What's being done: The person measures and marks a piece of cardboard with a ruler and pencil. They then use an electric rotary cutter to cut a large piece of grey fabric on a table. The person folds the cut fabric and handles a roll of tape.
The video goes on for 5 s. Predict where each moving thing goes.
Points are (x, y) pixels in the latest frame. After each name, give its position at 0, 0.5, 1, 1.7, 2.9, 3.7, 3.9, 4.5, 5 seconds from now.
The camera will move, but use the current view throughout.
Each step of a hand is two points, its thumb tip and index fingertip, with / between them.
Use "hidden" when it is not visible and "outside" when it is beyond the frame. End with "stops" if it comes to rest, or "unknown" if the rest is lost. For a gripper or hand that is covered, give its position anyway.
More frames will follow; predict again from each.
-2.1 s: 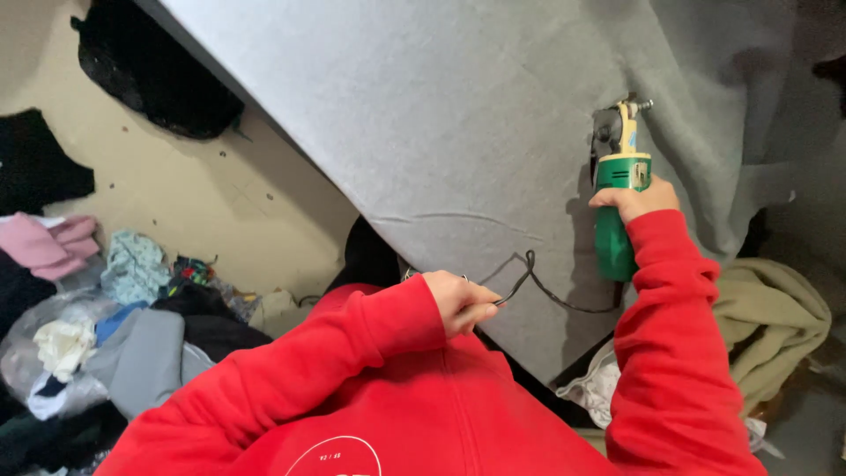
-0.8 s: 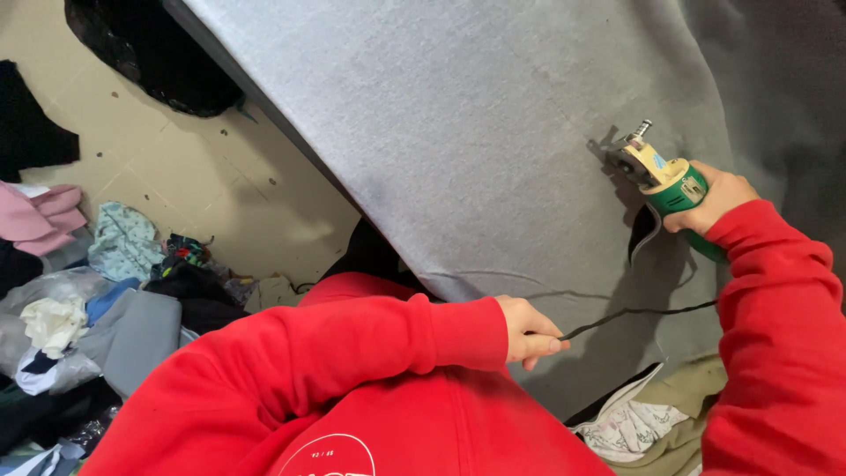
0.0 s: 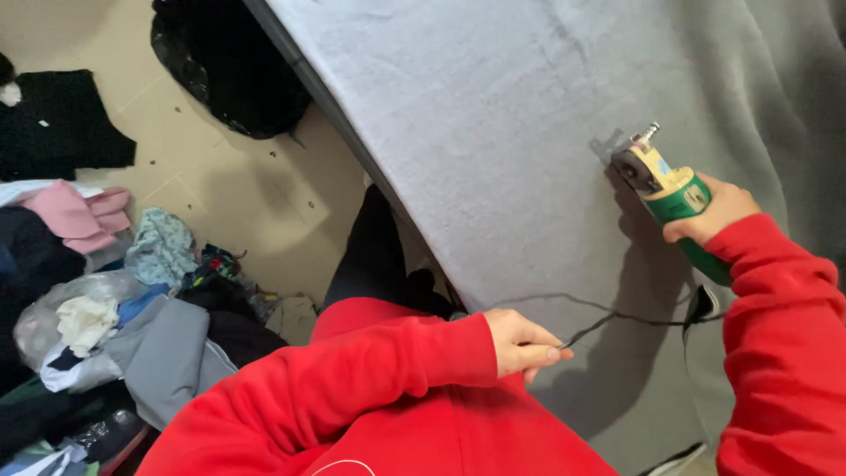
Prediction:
green electric rotary cutter: (675, 198) (648, 143) (627, 82) outside outside outside outside outside (651, 319)
black power cord: (621, 315) (600, 220) (569, 152) (521, 58) outside outside outside (416, 5) (458, 312)
left hand: (553, 358)/(566, 361) (521, 241)/(533, 253) (501, 182)/(515, 199) (461, 113)/(479, 133) outside outside outside (322, 12)/(321, 35) (406, 278)/(394, 276)
right hand: (667, 238)/(677, 190) (640, 173)/(654, 126) (617, 115)/(631, 72) (562, 9)/outside outside outside outside outside (616, 339)/(636, 325)

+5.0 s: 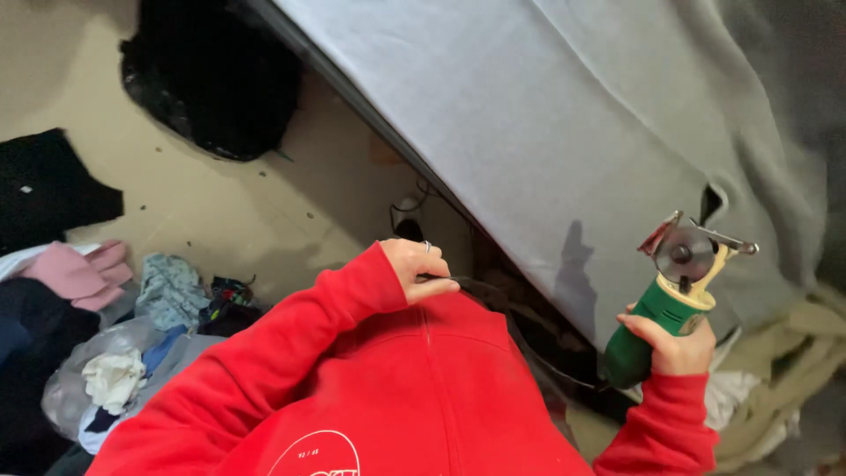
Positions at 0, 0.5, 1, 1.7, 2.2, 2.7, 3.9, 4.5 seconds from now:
green electric rotary cutter: (668, 304) (656, 421) (647, 405) (661, 393) (654, 376) (647, 355) (629, 306) (622, 280)
black power cord: (509, 317) (583, 462) (628, 443) (635, 415) (633, 398) (609, 366) (575, 329) (574, 316)
left hand: (457, 290)/(440, 287) (538, 402)/(518, 388) (571, 377)/(562, 377) (566, 356)/(565, 360) (564, 351)/(562, 355) (559, 345)/(558, 348) (541, 331)/(543, 336) (537, 327)/(540, 330)
right hand: (638, 323)/(653, 309) (635, 432)/(659, 412) (644, 434)/(654, 400) (655, 417)/(662, 381) (649, 401)/(657, 365) (643, 381)/(645, 341) (625, 331)/(628, 295) (620, 306)/(622, 271)

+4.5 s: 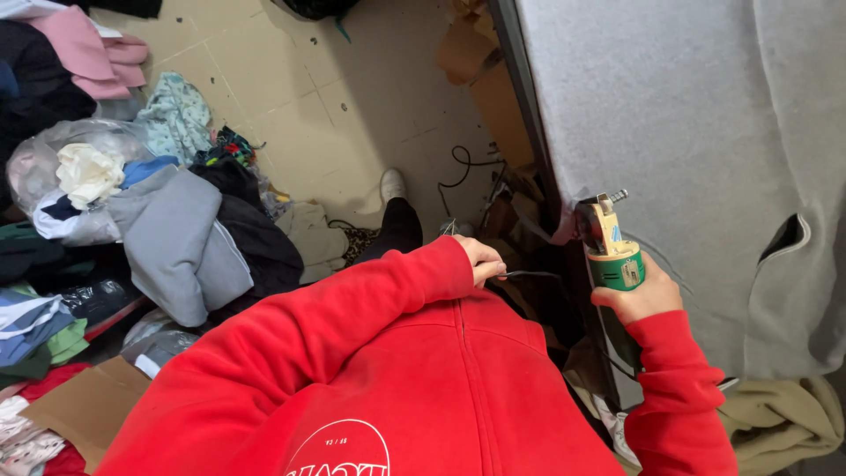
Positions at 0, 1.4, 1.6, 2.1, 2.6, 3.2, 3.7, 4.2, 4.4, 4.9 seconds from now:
green electric rotary cutter: (615, 266) (638, 227) (633, 223) (629, 228) (627, 215) (633, 177) (628, 147) (621, 111) (619, 112) (610, 107)
black power cord: (545, 275) (553, 253) (551, 249) (548, 245) (554, 216) (561, 182) (563, 164) (555, 152) (558, 141) (535, 133)
left hand: (500, 267)/(500, 275) (500, 248)/(501, 255) (497, 241)/(498, 248) (503, 228)/(502, 233) (512, 193)/(510, 202) (517, 169)/(514, 182) (519, 159)/(515, 175) (517, 152)/(509, 169) (516, 139)/(495, 160) (496, 120)/(471, 139)
right hand: (597, 291)/(619, 258) (619, 252)/(635, 227) (614, 250)/(631, 224) (611, 251)/(630, 220) (607, 238)/(631, 206) (611, 202)/(637, 172) (604, 173)/(635, 144) (599, 142)/(629, 114) (597, 140)/(629, 111) (586, 132)/(618, 100)

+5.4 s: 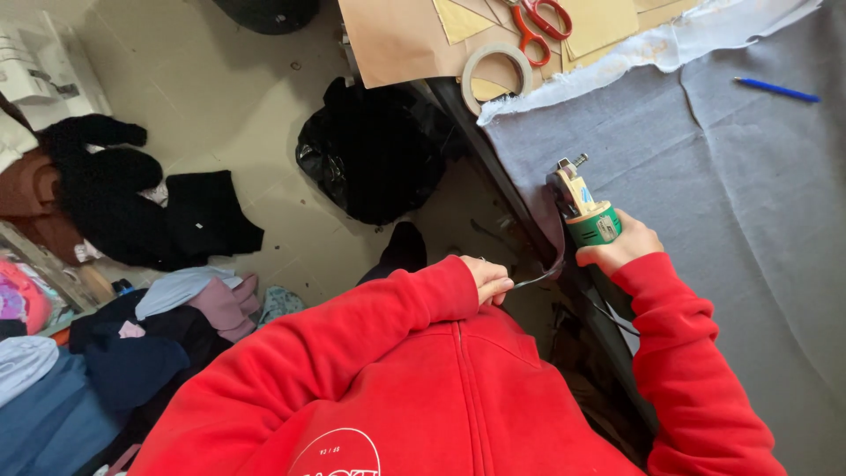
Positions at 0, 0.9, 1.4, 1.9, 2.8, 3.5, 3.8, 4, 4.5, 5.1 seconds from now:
green electric rotary cutter: (591, 225) (558, 188) (522, 277) (528, 354) (489, 256) (529, 224) (551, 209) (568, 199) (611, 176) (621, 178)
black power cord: (542, 278) (524, 249) (478, 220) (506, 266) (482, 208) (504, 188) (513, 180) hidden hidden hidden
pale fabric scrap strip: (575, 85) (575, 85) (575, 85) (575, 85) (575, 85) (586, 28) (588, 20) (593, 16) (606, 2) outside
left hand: (512, 282)/(496, 299) (495, 258)/(479, 275) (469, 206)/(469, 196) (540, 209)/(545, 140) (499, 169)/(528, 171) (504, 157)/(526, 154) (506, 156)/(527, 152) (505, 156)/(528, 151) (504, 153)/(529, 148) (466, 176)/(483, 159)
right hand: (582, 253)/(595, 220) (549, 224)/(570, 199) (499, 283)/(523, 282) (515, 345)/(522, 343) (479, 237)/(498, 251) (529, 202)/(539, 220) (553, 184)/(564, 201) (568, 174)/(577, 194) (611, 151)/(621, 176) (614, 169)/(628, 172)

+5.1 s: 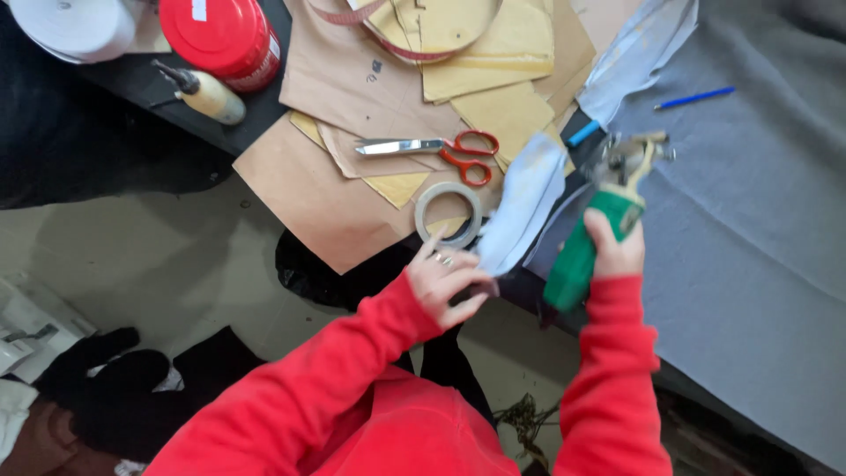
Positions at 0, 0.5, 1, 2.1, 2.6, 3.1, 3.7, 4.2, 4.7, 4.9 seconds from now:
green electric rotary cutter: (605, 218) (627, 391) (627, 420) outside outside outside outside (797, 465) (791, 398) (823, 389)
cut grey fabric panel: (740, 324) (740, 324) (740, 324) hidden (723, 299) (723, 317) (746, 371) (708, 334) (695, 338) (666, 302)
pale fabric scrap strip: (521, 205) (284, 393) (287, 285) hidden hidden hidden hidden hidden hidden hidden
left hand: (473, 297)/(481, 280) (255, 374)/(247, 367) (305, 316)/(302, 289) unknown
right hand: (596, 216)/(607, 207) (613, 407)/(606, 381) (619, 440)/(627, 408) outside outside outside outside (790, 460)/(826, 475) (761, 404)/(797, 404) (785, 376)/(831, 369)

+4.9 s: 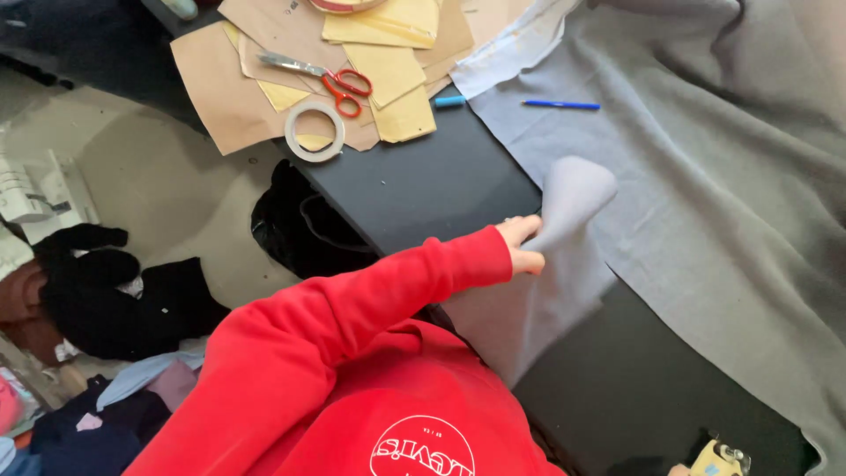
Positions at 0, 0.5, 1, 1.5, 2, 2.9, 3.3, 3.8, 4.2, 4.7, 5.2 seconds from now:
green electric rotary cutter: (716, 463) hidden hidden hidden (652, 313) stops
cut grey fabric panel: (535, 271) (451, 139) (472, 139) stops
roll of masking tape: (315, 131) (315, 131) (315, 131) (424, 136) (502, 226) (504, 227) (507, 224) (509, 226) (508, 223) (502, 209) (484, 188)
blue pen: (562, 104) (562, 104) (557, 83) (598, 152) (606, 191) (601, 210) (609, 208) (610, 212) (607, 210) (614, 216) (532, 236)
left hand: (538, 266)/(537, 241) (448, 245)/(472, 225) (374, 166)/(378, 146) (415, 140)/(408, 143) (492, 215)/(489, 221) (500, 221)/(495, 224) (503, 221)/(498, 222) (503, 222)/(499, 222) (503, 218)/(499, 221) (497, 208)/(490, 208) (496, 201)/(489, 184)
right hand: (677, 434)/(725, 439) (633, 218)/(651, 209) (581, 90)/(577, 82) (588, 167)/(604, 148) (576, 190)/(570, 192) (547, 187)/(551, 205) (551, 187)/(553, 207) (553, 187)/(555, 206) (550, 186)/(553, 204) (574, 179)/(574, 182) (513, 191)/(519, 185)

